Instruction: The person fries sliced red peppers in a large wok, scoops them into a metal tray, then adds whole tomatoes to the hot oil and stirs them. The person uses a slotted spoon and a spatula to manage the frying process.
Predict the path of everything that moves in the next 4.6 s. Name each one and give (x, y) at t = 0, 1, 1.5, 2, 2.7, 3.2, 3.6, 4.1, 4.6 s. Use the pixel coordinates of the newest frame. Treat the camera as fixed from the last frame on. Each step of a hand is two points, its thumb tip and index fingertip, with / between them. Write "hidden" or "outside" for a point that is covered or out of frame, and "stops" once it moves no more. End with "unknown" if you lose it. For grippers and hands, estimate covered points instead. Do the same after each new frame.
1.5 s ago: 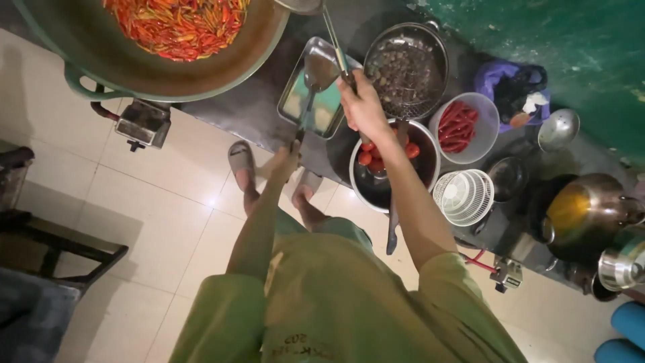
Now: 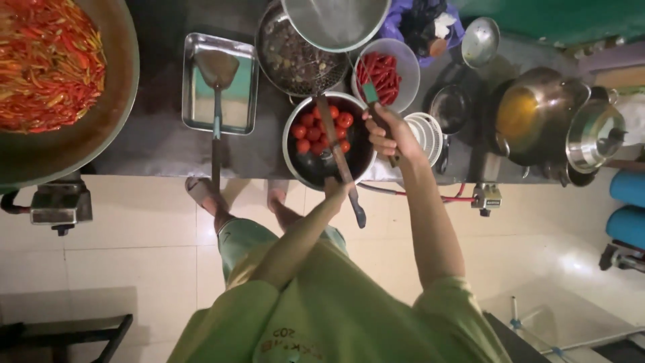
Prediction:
metal spatula with teal and black handle: (217, 113) (217, 113) (217, 113) (217, 113) (217, 113) (224, 108) (201, 143) outside outside
fine mesh strainer with short handle: (350, 40) (398, 45) (322, 44) (321, 67) (321, 76) stops
large wire skimmer with long wooden handle: (326, 113) (305, 94) (220, 115) (204, 129) (258, 112) (279, 43) (197, 96) (76, 47) outside
batch of red and orange chili peppers: (40, 63) (40, 63) (40, 63) (40, 63) (40, 63) (40, 63) (40, 63) (40, 63) outside
left hand: (360, 183)/(343, 175) (320, 187)/(303, 170) (269, 209)/(251, 200) (262, 220)/(252, 218) (312, 158)/(303, 151) (226, 153)/(217, 152) (193, 198)/(195, 200) outside outside
right hand: (375, 97)/(374, 122) (396, 117)/(386, 125) (339, 105)/(354, 95) (337, 132)/(347, 124) (292, 179)/(313, 163) (346, 181)/(338, 179) (314, 190)/(317, 199) (212, 126)/(221, 133) (154, 172)/(161, 179)

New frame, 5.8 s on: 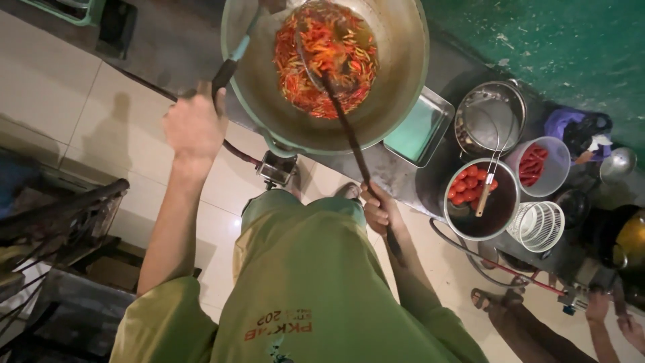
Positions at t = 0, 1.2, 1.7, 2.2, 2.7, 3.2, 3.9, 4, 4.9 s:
metal spatula with teal and black handle: (242, 46) (250, 87) (234, 61) (245, 62) (238, 75) (248, 103) (250, 97) (247, 94) (258, 87)
large wire skimmer with long wooden handle: (342, 119) (361, 111) (329, 121) (344, 120) (373, 113) (408, 116) (319, 130) (316, 129) (357, 130)
batch of red and orange chili peppers: (326, 56) (318, 63) (294, 57) (325, 50) (353, 38) (375, 49) (282, 69) (281, 68) (340, 55)
left hand: (228, 93)/(212, 111) (236, 116)/(221, 128) (226, 104)/(205, 126) (223, 107)/(214, 109) (223, 112)/(213, 124) (227, 130)/(216, 138) (230, 140)/(220, 138) (226, 138)/(217, 137) (236, 129)/(227, 127)
right hand: (372, 183)/(365, 186) (371, 179)/(367, 189) (353, 182)/(346, 193) (367, 181)/(359, 186) (384, 178)/(380, 191) (422, 187)/(427, 197) (344, 193)/(338, 201) (343, 192)/(337, 201) (374, 188)/(366, 196)

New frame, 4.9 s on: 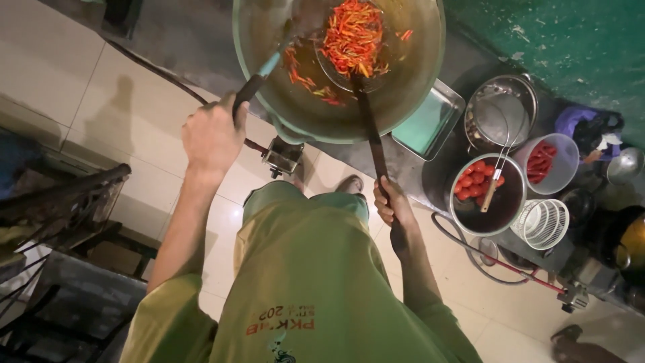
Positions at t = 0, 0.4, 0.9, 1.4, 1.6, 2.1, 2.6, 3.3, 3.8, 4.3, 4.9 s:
metal spatula with teal and black handle: (271, 63) (251, 55) (253, 82) (275, 79) (272, 73) (267, 63) (260, 60) (252, 88) (261, 94) (242, 71) (259, 67)
large wire skimmer with long wooden handle: (368, 116) (382, 113) (387, 105) (335, 108) (330, 109) (332, 116) (372, 113) (419, 111) (356, 122) (331, 124) (348, 125)
batch of red and orange chili peppers: (353, 37) (369, 31) (369, 29) (311, 39) (303, 45) (308, 47) (359, 38) (392, 39) (322, 56) (299, 55) (328, 50)
left hand: (245, 108)/(236, 106) (233, 92)/(220, 108) (236, 114)/(221, 126) (259, 118)/(245, 129) (256, 114)/(241, 125) (246, 111)/(235, 107) (240, 107)/(231, 105) (236, 119)/(223, 123) (238, 131)/(229, 132) (222, 116)/(211, 117) (236, 115)/(226, 114)
right hand: (383, 175)/(374, 184) (387, 180)/(380, 188) (391, 170)/(388, 182) (351, 171)/(345, 181) (350, 175)/(343, 185) (361, 181)/(353, 186) (382, 178)/(375, 185) (430, 182)/(429, 192) (377, 188)/(373, 197) (356, 187)/(350, 196) (373, 187)/(364, 193)

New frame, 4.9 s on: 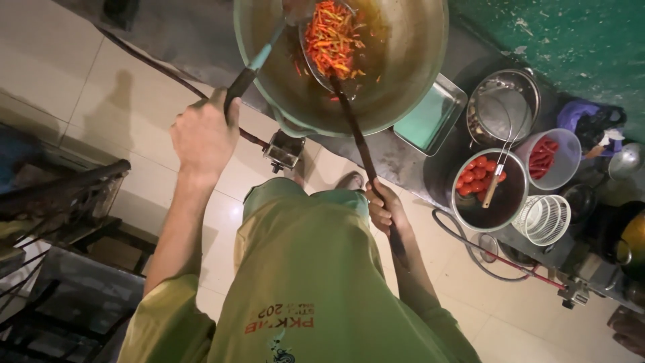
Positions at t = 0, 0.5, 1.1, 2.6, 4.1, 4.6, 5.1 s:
metal spatula with teal and black handle: (262, 55) (259, 62) (249, 71) (246, 47) (246, 68) (241, 68) (228, 57)
large wire skimmer with long wooden handle: (351, 117) (370, 106) (398, 109) (364, 98) (413, 103) (367, 103) (341, 114)
batch of red and orange chili peppers: (332, 40) (360, 31) (375, 36) (353, 20) (399, 20) (337, 34) (307, 39)
left hand: (239, 105)/(229, 104) (236, 107)/(227, 105) (230, 114)/(220, 110) (222, 102)/(213, 97) (224, 116)/(218, 112) (220, 117)/(215, 116) (209, 112)/(204, 107)
right hand: (376, 180)/(367, 186) (382, 176)/(375, 185) (407, 178)/(403, 189) (384, 161)/(375, 168) (414, 172)/(408, 182) (379, 166)/(376, 175) (362, 179)/(356, 188)

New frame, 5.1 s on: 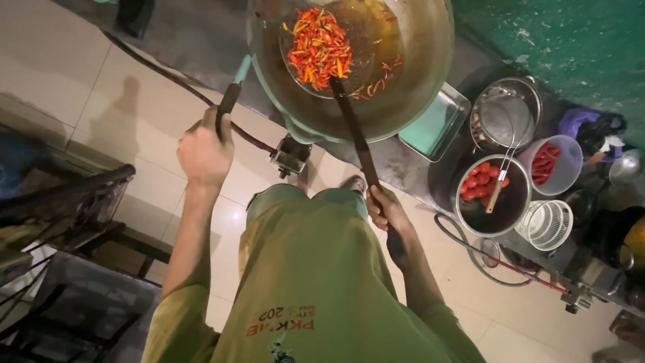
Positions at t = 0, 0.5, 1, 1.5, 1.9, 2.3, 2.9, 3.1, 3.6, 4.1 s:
metal spatula with teal and black handle: (244, 67) (252, 64) (262, 70) (269, 83) (259, 83) (242, 70) (264, 91) (273, 93) (352, 154) (343, 146)
large wire skimmer with long wooden handle: (351, 121) (364, 124) (392, 127) (438, 121) (370, 128) (356, 129) (377, 131) (386, 126) (393, 141) (390, 156)
batch of red and orange chili peppers: (319, 48) (352, 54) (381, 52) (409, 47) (338, 64) (325, 50) (359, 61) (374, 46) (380, 49) (370, 76)
left hand: (225, 119)/(219, 114) (233, 117)/(228, 112) (240, 119)/(235, 114) (245, 127)/(239, 122) (240, 128)/(234, 126) (227, 128)/(226, 123) (246, 145)/(246, 141) (254, 156)/(253, 148) (327, 207)/(319, 197) (323, 198)/(313, 188)
right hand: (371, 185)/(365, 193) (387, 196)/(380, 197) (398, 195)/(390, 202) (452, 187)/(450, 198) (392, 188)/(399, 214) (381, 210)/(374, 221) (388, 198)/(385, 210) (397, 213)/(390, 220) (395, 217)/(394, 226) (395, 219)/(394, 225)

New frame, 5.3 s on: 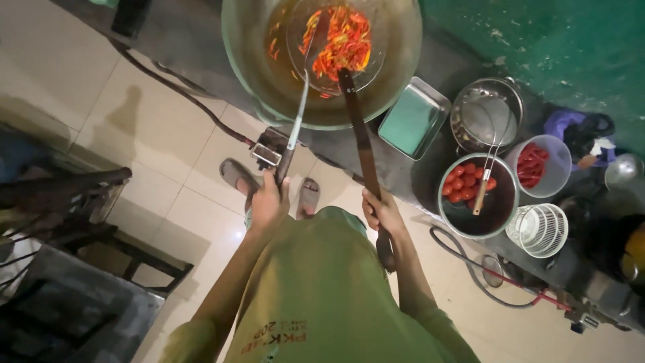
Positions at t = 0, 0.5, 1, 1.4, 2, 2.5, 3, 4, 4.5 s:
metal spatula with teal and black handle: (300, 116) (289, 112) (290, 110) (289, 106) (290, 106) (286, 101) (287, 94) (287, 97) (285, 99)
large wire skimmer with long wooden handle: (356, 116) (358, 122) (358, 117) (365, 105) (367, 98) (361, 107) (361, 114) (386, 81) (382, 69)
batch of red and orange chili peppers: (338, 42) (337, 52) (343, 40) (354, 26) (351, 27) (343, 32) (342, 49) (372, 7) (369, 4)
left hand: (288, 180)/(277, 176) (282, 178)/(271, 171) (283, 176)/(272, 167) (281, 174)/(270, 167) (280, 173)/(270, 167) (278, 172)/(267, 164) (279, 170)/(267, 161) stops
right hand: (363, 187)/(368, 209) (366, 189)/(369, 206) (364, 184)/(368, 205) (368, 190)/(367, 211) (374, 185)/(370, 193) (371, 185)/(368, 196) (371, 180)/(367, 190) (382, 178)/(373, 185) (378, 157)/(375, 186)

